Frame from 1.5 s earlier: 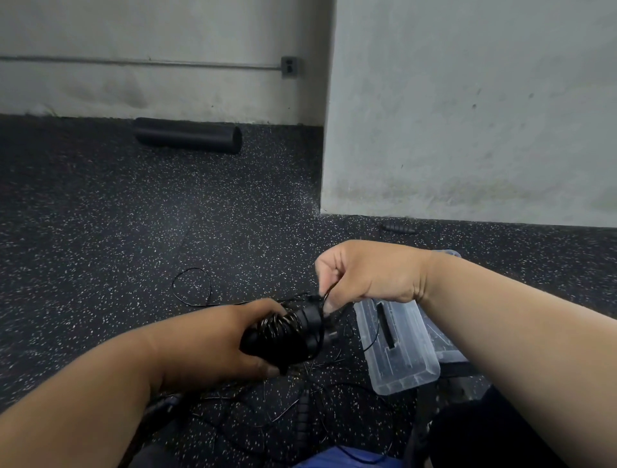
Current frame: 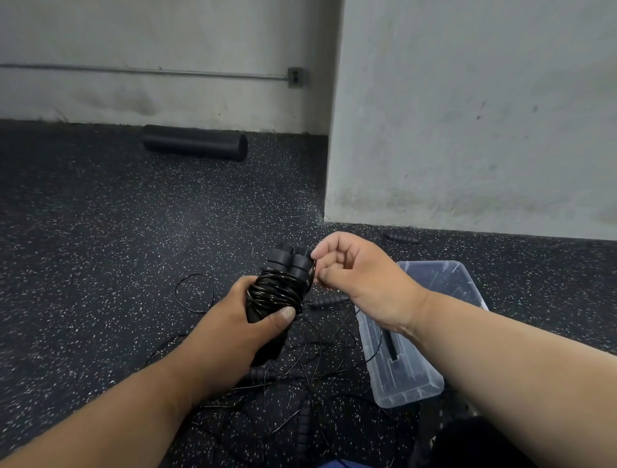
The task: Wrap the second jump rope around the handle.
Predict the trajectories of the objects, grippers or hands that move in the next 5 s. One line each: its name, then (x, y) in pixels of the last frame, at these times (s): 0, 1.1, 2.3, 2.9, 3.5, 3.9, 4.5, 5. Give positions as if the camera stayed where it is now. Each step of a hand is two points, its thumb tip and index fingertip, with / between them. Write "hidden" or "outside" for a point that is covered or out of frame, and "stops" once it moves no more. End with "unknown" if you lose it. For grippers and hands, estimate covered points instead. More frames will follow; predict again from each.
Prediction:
coiled black jump rope: (278, 299) (286, 332) (285, 352) (292, 317) (282, 320) (279, 323) (273, 314) (271, 310)
left hand: (291, 308)/(274, 285) (289, 318)/(310, 309) (296, 303)/(298, 319) (286, 278)/(281, 300) (275, 269)/(278, 292) (271, 266)/(278, 286) (269, 254)/(275, 276) (265, 252)/(270, 272)
right hand: (321, 276)/(311, 262) (323, 281)/(307, 270) (299, 299)/(310, 296) (290, 278)/(297, 290) (281, 274)/(299, 298) (276, 288)/(285, 288) (267, 277)/(285, 281) (271, 270)/(286, 279)

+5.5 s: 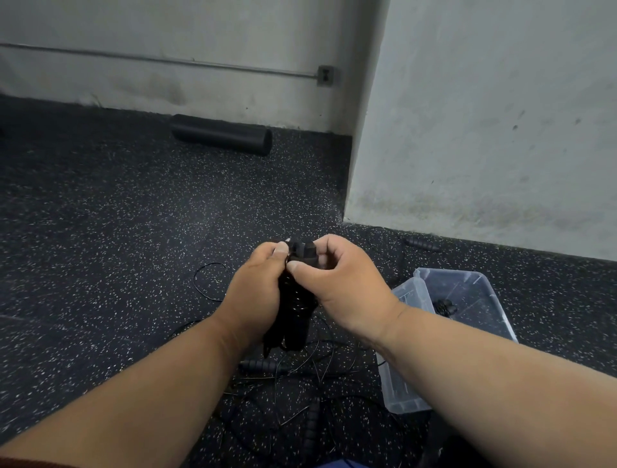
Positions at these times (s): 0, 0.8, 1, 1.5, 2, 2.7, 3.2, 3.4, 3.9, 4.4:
coiled black jump rope: (296, 299) (315, 293) (316, 293) (314, 294) (316, 287) (315, 290) (324, 307) (327, 301) (333, 314) (355, 301)
left hand: (282, 245)/(298, 261) (312, 242)/(320, 254) (305, 242)/(314, 254) (305, 240)/(313, 249) (304, 232)/(311, 237) (306, 247)/(308, 250) (350, 272)/(333, 245) (363, 307)/(330, 236) (357, 308)/(322, 243) (377, 318)/(365, 247)
right hand: (291, 266)/(310, 268) (320, 258)/(329, 260) (315, 258)/(327, 260) (317, 264)/(326, 261) (320, 254)/(326, 252) (313, 262)/(321, 262) (338, 240)/(334, 246) (345, 233)/(335, 252) (345, 275)/(336, 258) (372, 282)/(363, 270)

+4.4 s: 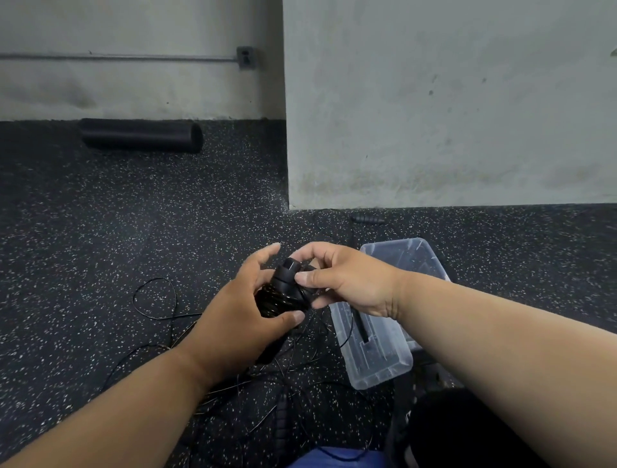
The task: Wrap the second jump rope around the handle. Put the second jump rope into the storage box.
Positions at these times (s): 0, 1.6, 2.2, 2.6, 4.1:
coiled black jump rope: (281, 301) (418, 292) (408, 301) (402, 306) (406, 303)
left hand: (303, 315)/(282, 242) (293, 324)/(289, 297) (286, 307)/(284, 285) (281, 304)/(282, 282) (278, 310)/(278, 290)
right hand: (297, 277)/(287, 266) (430, 296)/(431, 299) unknown

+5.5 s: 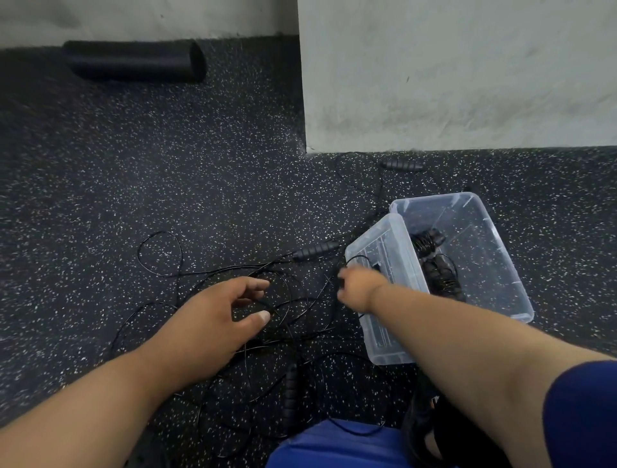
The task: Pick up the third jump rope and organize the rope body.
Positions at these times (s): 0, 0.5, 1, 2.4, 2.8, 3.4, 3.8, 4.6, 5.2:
loose black jump rope with foam handles: (284, 330) (270, 301) outside outside outside (5, 392) hidden hidden outside
left hand: (267, 310)/(270, 280) (253, 309)/(237, 257) (228, 320)/(189, 261) (97, 269)/(156, 277) outside/(17, 167) outside/(3, 223) (81, 275)/(135, 225) outside (115, 293)/(112, 333)
right hand: (341, 288)/(344, 278) (287, 211)/(306, 233) (15, 175)/(78, 252) outside/(12, 76) (102, 254)/(117, 297) (121, 373)/(120, 321) outside/(2, 203) (35, 183)/(64, 266) unknown

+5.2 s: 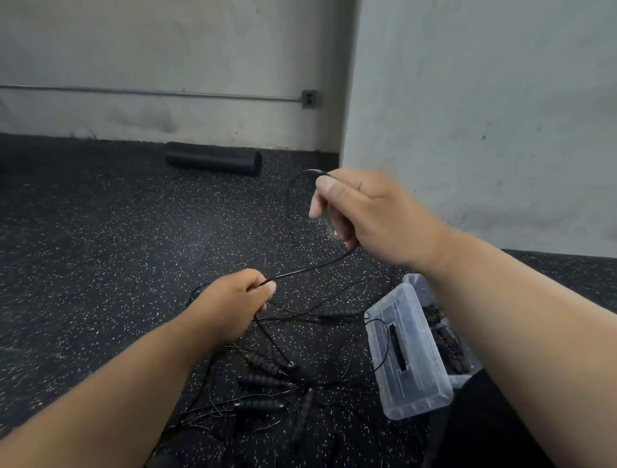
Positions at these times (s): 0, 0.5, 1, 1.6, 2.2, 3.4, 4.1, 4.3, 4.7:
loose black jump rope with foam handles: (284, 278) (277, 264) (293, 288) (296, 289) (271, 296) (320, 291) (316, 293) (318, 300) (320, 294)
left hand: (272, 280)/(263, 303) (264, 262)/(235, 256) (281, 314)/(293, 321) (253, 253)/(271, 248) (206, 254)/(226, 240) (277, 243)/(281, 272) (291, 314)/(304, 292) (325, 345)/(334, 330) (313, 317)/(288, 335)
right hand: (321, 178)/(316, 215) (335, 185)/(308, 198) (351, 180)/(327, 192) (296, 260)/(291, 313) (310, 300)/(337, 305) (317, 272)/(322, 307) (308, 241)/(301, 263) (312, 218)/(305, 242) (343, 198)/(339, 218)

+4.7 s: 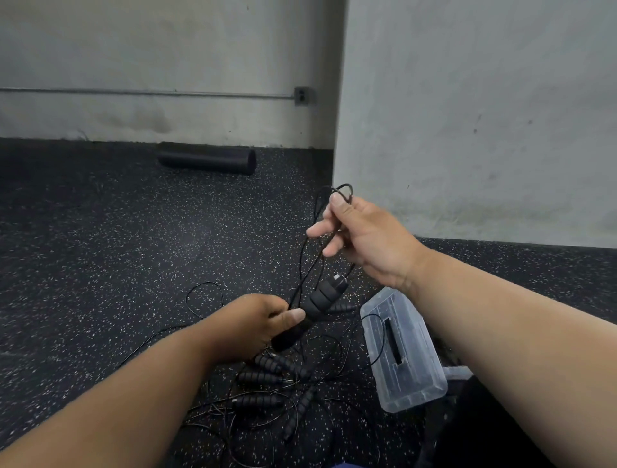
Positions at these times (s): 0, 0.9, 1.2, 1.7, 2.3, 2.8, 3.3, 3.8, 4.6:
loose black jump rope with foam handles: (310, 290) (308, 298) (290, 308) (286, 324) (297, 290) (291, 317) (302, 308) (311, 309) (295, 307)
left hand: (304, 313)/(280, 331) (224, 225)/(243, 236) (293, 324)/(287, 280) (280, 272)/(290, 297) (202, 190)/(243, 201) (308, 373)/(313, 341) (315, 363)/(331, 335) (336, 360)/(343, 364) (260, 253)/(279, 254)
right hand: (331, 194)/(328, 214) (296, 274)/(317, 308) (293, 236)/(309, 260) (294, 223)/(291, 233) (271, 302)/(279, 317) (282, 258)/(291, 258) (311, 219)/(292, 222) (306, 214)/(286, 220) (294, 304)/(294, 312)

